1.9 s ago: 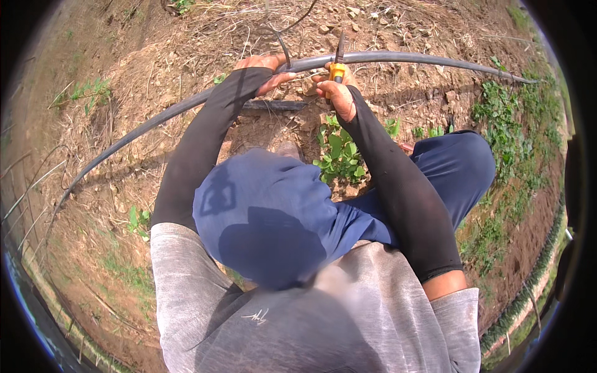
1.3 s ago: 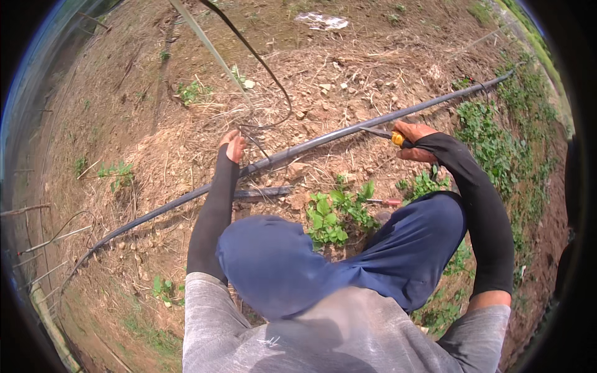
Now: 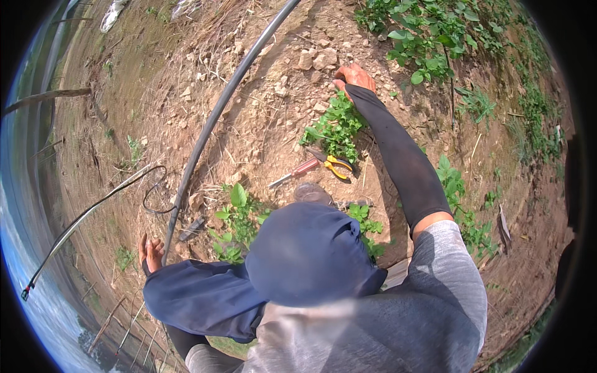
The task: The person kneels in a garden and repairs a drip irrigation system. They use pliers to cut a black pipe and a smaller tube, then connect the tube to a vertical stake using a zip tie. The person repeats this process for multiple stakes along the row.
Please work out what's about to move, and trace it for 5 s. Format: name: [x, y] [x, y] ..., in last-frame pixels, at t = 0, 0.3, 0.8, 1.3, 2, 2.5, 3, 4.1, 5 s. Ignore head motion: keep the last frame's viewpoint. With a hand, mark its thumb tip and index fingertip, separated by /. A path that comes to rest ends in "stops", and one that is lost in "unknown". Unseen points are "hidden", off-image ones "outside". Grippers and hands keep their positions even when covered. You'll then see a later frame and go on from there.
single black tie: hidden hidden hidden hidden hidden [369, 48] [151, 115] [57, 241] [52, 235]
thin black tube with sprinkler head: [104, 198] [104, 198] [104, 198] [104, 198] [104, 198] [104, 198] [104, 198] [104, 198] [71, 167]
left hand: [148, 242]/[144, 235] [151, 247]/[147, 240] [154, 252]/[148, 245] [153, 251]/[148, 242] [155, 247]/[150, 239] [154, 246]/[149, 238] [103, 257]/[117, 238] [65, 265]/[59, 258] [54, 239]/[53, 234]
right hand: [337, 82]/[339, 75] [330, 78]/[333, 73] [331, 77]/[334, 73] [336, 75]/[336, 70] [338, 74]/[337, 68] [371, 44]/[374, 43] [153, 110]/[153, 97] [58, 249]/[51, 231] [51, 243]/[50, 234]

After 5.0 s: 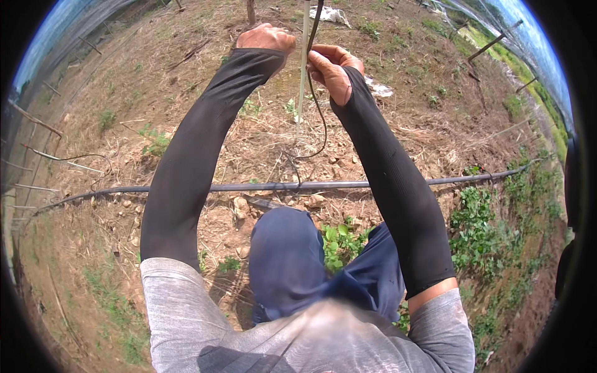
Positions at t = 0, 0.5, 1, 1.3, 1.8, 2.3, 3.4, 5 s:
single black tie: [304, 50] [304, 63] [306, 62] [305, 61] [311, 57] [310, 58] [307, 51] [310, 57]
left hand: [285, 46]/[288, 46] [298, 57]/[300, 61] [301, 56]/[302, 57] [300, 64]/[301, 63] [296, 55]/[298, 58] [305, 47]/[303, 51] [296, 60]/[297, 58] [310, 55]/[303, 49]
right hand: [313, 53]/[311, 50] [308, 61]/[306, 55] [308, 67]/[310, 62] [314, 66]/[312, 62] [326, 60]/[327, 60] [308, 63]/[305, 73] [319, 55]/[318, 35] [308, 65]/[308, 67]

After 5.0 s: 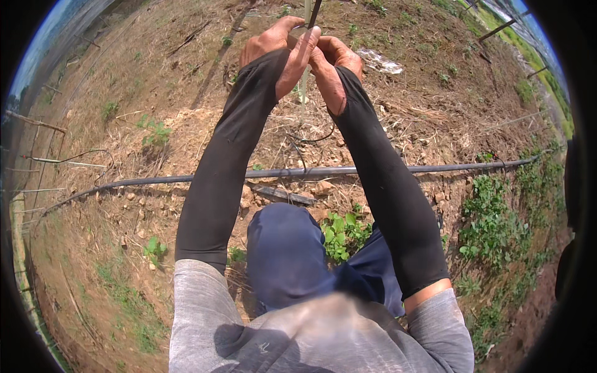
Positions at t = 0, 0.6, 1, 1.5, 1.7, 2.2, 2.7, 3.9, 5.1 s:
thin black tube with sprinkler head: [311, 37] [316, 48] [313, 47] [315, 48] [307, 40] [311, 36] [311, 34] [319, 35] [315, 29]
left hand: [309, 31]/[300, 25] [303, 38]/[295, 49] [311, 41]/[308, 47] [294, 27]/[298, 34] [290, 21]/[292, 26] [301, 38]/[300, 32] [298, 38]/[301, 34] [306, 17]/[312, 21] [311, 36]/[303, 27]
right hand: [306, 43]/[307, 45] [320, 37]/[322, 40] [327, 36]/[324, 38] [322, 44]/[322, 48] [309, 47]/[307, 53] [304, 44]/[302, 45] [310, 29]/[309, 20] [319, 16]/[302, 8] [320, 19]/[312, 16]

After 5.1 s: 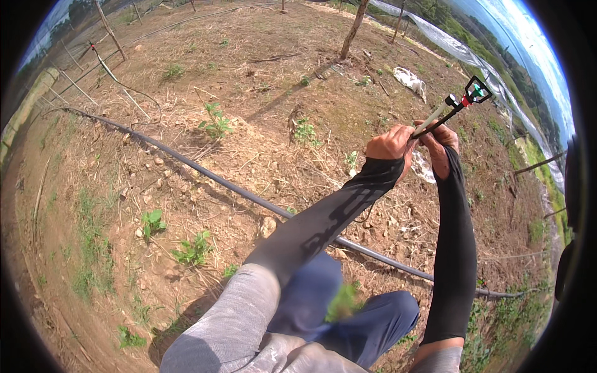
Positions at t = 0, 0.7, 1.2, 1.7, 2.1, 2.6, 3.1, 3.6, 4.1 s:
right hand: [422, 131]/[417, 124] [422, 139]/[421, 135] [426, 137]/[426, 133] [425, 142]/[424, 139] [421, 142]/[424, 129] [419, 142]/[422, 137] [421, 137]/[414, 145] [420, 143]/[422, 139] [416, 143]/[416, 138]

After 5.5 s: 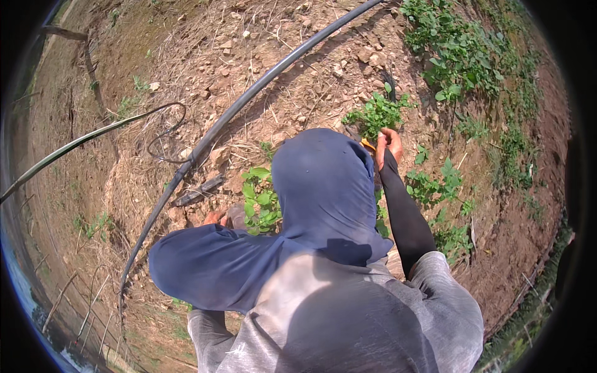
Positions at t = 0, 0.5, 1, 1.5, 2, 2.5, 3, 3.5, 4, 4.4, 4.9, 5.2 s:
yellow-handled pliers: [368, 145] [356, 144] [358, 117] [298, 139] [291, 162] [281, 197] [265, 251] outside outside [486, 243] [537, 124] [539, 131]
red-handled punch tool: hidden [350, 142] [350, 142] [329, 145] [334, 143] [295, 92] [246, 215] outside hidden [513, 149] [537, 77] [538, 100]
bundle of black ties: [389, 86] [389, 86] [389, 86] [380, 88] [406, 97] [417, 25] [336, 174] [500, 301] [492, 313] [529, 258] [560, 163] [563, 124]
left hand: [226, 218]/[222, 211] [157, 208]/[159, 204] [343, 108]/[339, 105] [319, 142]/[315, 142] [327, 148]/[319, 145] [297, 118]/[294, 114] [252, 230]/[256, 231] outside outside [512, 183]/[503, 201] [546, 98]/[543, 105] [545, 111]/[544, 117]
right hand: [381, 134]/[384, 130] [360, 155]/[364, 139] [366, 135]/[361, 115] [382, 108]/[392, 100] [401, 100]/[402, 100] [426, 63]/[389, 49] [343, 213]/[321, 179] [492, 323]/[492, 315] [485, 324]/[483, 318] [524, 269]/[522, 266] [540, 199]/[535, 192] [564, 132]/[561, 130]

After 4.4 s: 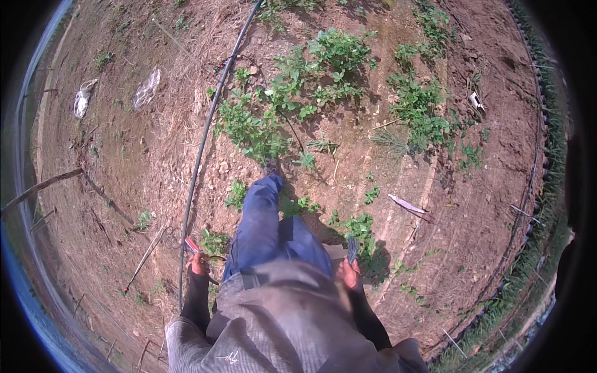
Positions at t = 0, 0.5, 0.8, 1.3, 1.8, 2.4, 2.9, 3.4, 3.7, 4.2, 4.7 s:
yellow-handled pliers: [202, 265] [241, 208] [282, 185] [270, 97] [252, 26] [272, 24] [282, 23] [262, 17] stops
red-handled punch tool: [194, 248] [221, 191] [263, 170] [248, 84] [234, 15] [267, 12] [277, 8] [286, 8] outside [276, 5] hidden
bundle of black ties: [352, 253] [397, 141] [412, 79] [379, 10] outside outside hidden hidden hidden hidden hidden
left hand: [199, 253]/[203, 256] [229, 198]/[232, 200] [272, 172]/[277, 173] [256, 79]/[259, 83] [241, 8]/[241, 12] [269, 11]/[266, 15] [279, 11]/[279, 14] [260, 9]/[254, 10] [233, 47]/[230, 52] [221, 67]/[220, 75] [221, 68]/[220, 74]
right hand: [345, 262]/[345, 259] [391, 186]/[390, 178] [413, 92]/[411, 92] [378, 30]/[375, 27] outside outside outside [292, 6]/[287, 5] outside [284, 2]/[279, 1] outside

